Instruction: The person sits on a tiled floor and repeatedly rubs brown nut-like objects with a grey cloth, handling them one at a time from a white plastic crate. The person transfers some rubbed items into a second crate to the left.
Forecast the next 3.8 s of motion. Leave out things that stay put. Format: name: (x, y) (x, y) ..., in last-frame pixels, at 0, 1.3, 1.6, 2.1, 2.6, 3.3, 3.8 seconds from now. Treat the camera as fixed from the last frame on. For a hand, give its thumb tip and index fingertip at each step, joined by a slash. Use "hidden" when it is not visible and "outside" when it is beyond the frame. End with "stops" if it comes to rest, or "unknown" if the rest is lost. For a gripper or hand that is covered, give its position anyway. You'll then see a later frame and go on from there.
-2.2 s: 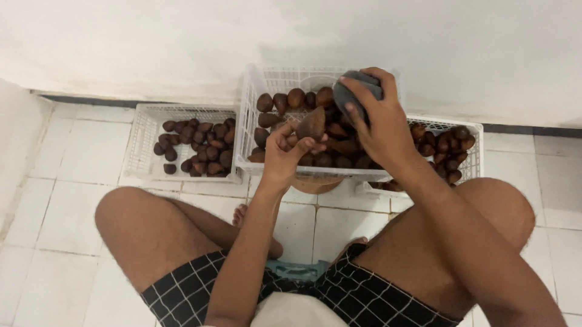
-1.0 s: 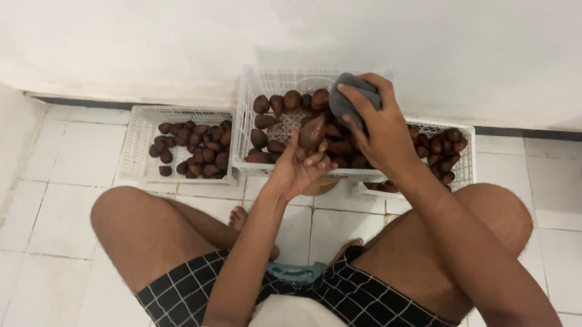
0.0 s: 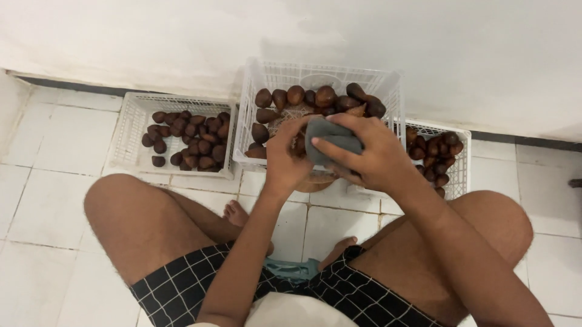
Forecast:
grey cloth: (330, 141) (326, 129) (329, 130) (346, 120) (339, 130) (339, 121) (330, 128)
brown pointed salak fruit: (299, 144) (298, 137) (296, 132) (305, 129) (307, 127) (299, 127) (300, 124)
left hand: (323, 137)/(315, 112) (311, 137)/(303, 120) (311, 139)/(300, 120) (305, 133)/(297, 117) (302, 130)/(301, 121) (298, 129)/(297, 113) (310, 129)/(300, 112)
right hand: (330, 163)/(318, 143) (327, 141)/(313, 114) (325, 147)/(316, 118) (348, 120)/(336, 95) (340, 119)/(336, 109) (349, 119)/(337, 91) (329, 119)/(324, 97)

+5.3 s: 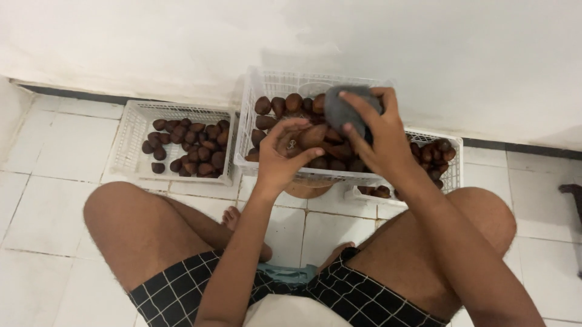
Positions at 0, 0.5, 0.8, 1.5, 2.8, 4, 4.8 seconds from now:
grey cloth: (348, 109) (333, 128) (344, 125) (338, 119) (323, 137) (319, 137) (334, 121)
brown pointed salak fruit: (312, 136) (306, 141) (308, 130) (318, 136) (295, 141) (291, 140) (301, 131)
left hand: (323, 151)/(307, 120) (318, 145)/(301, 131) (313, 139)/(298, 118) (320, 145)/(310, 116) (312, 153)/(295, 120) (305, 145)/(297, 113) (312, 140)/(302, 119)
right hand: (347, 124)/(343, 93) (332, 139)/(322, 112) (341, 132)/(331, 107) (335, 132)/(335, 93) (328, 155)/(317, 122) (323, 151)/(312, 124) (343, 127)/(334, 99)

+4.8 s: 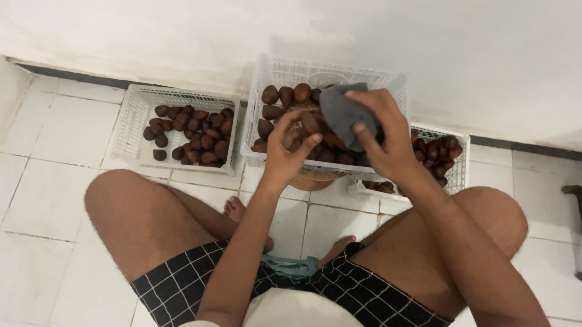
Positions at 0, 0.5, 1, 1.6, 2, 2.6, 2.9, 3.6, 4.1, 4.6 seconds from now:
grey cloth: (346, 114) (332, 132) (342, 131) (347, 142) (346, 144) (337, 141) (340, 141) (349, 140) (350, 133) (359, 134)
brown pointed salak fruit: (309, 124) (308, 125) (307, 127) (211, 111) (187, 150) (203, 161) (204, 161) hidden hidden hidden
left hand: (321, 134)/(310, 111) (302, 124)/(315, 113) (316, 136)/(310, 110) (217, 117)/(215, 103) (188, 160)/(184, 157) (194, 173)/(205, 167) (197, 170)/(203, 172) (186, 122)/(195, 123) (187, 88)/(189, 85) (320, 138)/(324, 123)
right hand: (356, 121)/(348, 91) (334, 146)/(327, 123) (348, 145)/(337, 114) (347, 150)/(338, 129) (346, 149)/(340, 130) (338, 149)/(330, 131) (342, 150)/(333, 132) (350, 147)/(342, 127) (352, 149)/(342, 125) (363, 156)/(358, 126)

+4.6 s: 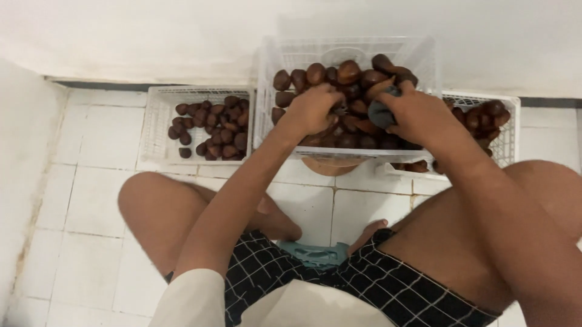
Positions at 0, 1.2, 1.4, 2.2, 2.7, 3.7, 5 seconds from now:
grey cloth: (383, 110) (382, 53) (400, 34) (364, 46) (418, 8) (392, 28) (389, 35)
dark brown pointed salak fruit: (336, 100) (337, 53) (363, 40) (345, 10) (346, 23) (343, 34) (334, 28)
left hand: (339, 118)/(342, 101) (353, 67)/(335, 28) (372, 58)/(374, 1) outside/(351, 6) (345, 25)/(364, 4) (362, 68)/(356, 1) (349, 61)/(338, 3)
right hand: (389, 133)/(381, 101) (383, 41)/(380, 20) (406, 40)/outside (346, 74)/(345, 47) (404, 22)/outside (376, 54)/(393, 4) (367, 62)/(409, 5)

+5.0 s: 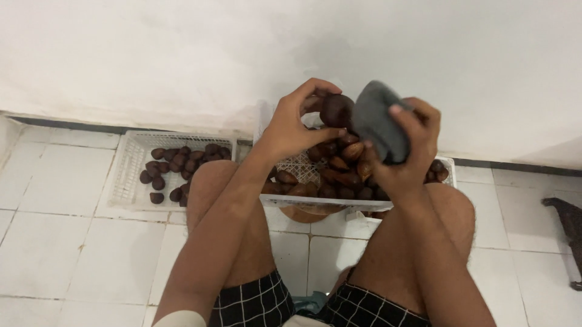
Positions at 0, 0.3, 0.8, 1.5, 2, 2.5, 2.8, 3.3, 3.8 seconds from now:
grey cloth: (379, 121) (381, 116) (370, 118) (374, 118) (393, 109) (378, 130) (391, 109) (380, 128) (393, 123)
dark brown pointed salak fruit: (336, 111) (335, 109) (334, 122) (339, 100) (343, 112) (338, 117) (336, 111) (340, 120) (342, 138)
left hand: (347, 135)/(340, 94) (346, 133)/(341, 91) (351, 137)/(347, 100) (344, 113)/(344, 84) (347, 112)/(355, 94) (348, 134)/(350, 99) (344, 131)/(339, 87) (348, 144)/(349, 98) (336, 153)/(349, 125)
right hand: (363, 137)/(393, 104) (372, 125)/(392, 94) (368, 121)/(374, 97) (372, 125)/(382, 95) (389, 114)/(397, 88) (362, 147)/(360, 143) (385, 120)/(390, 93) (364, 130)/(371, 109) (393, 125)/(407, 99)

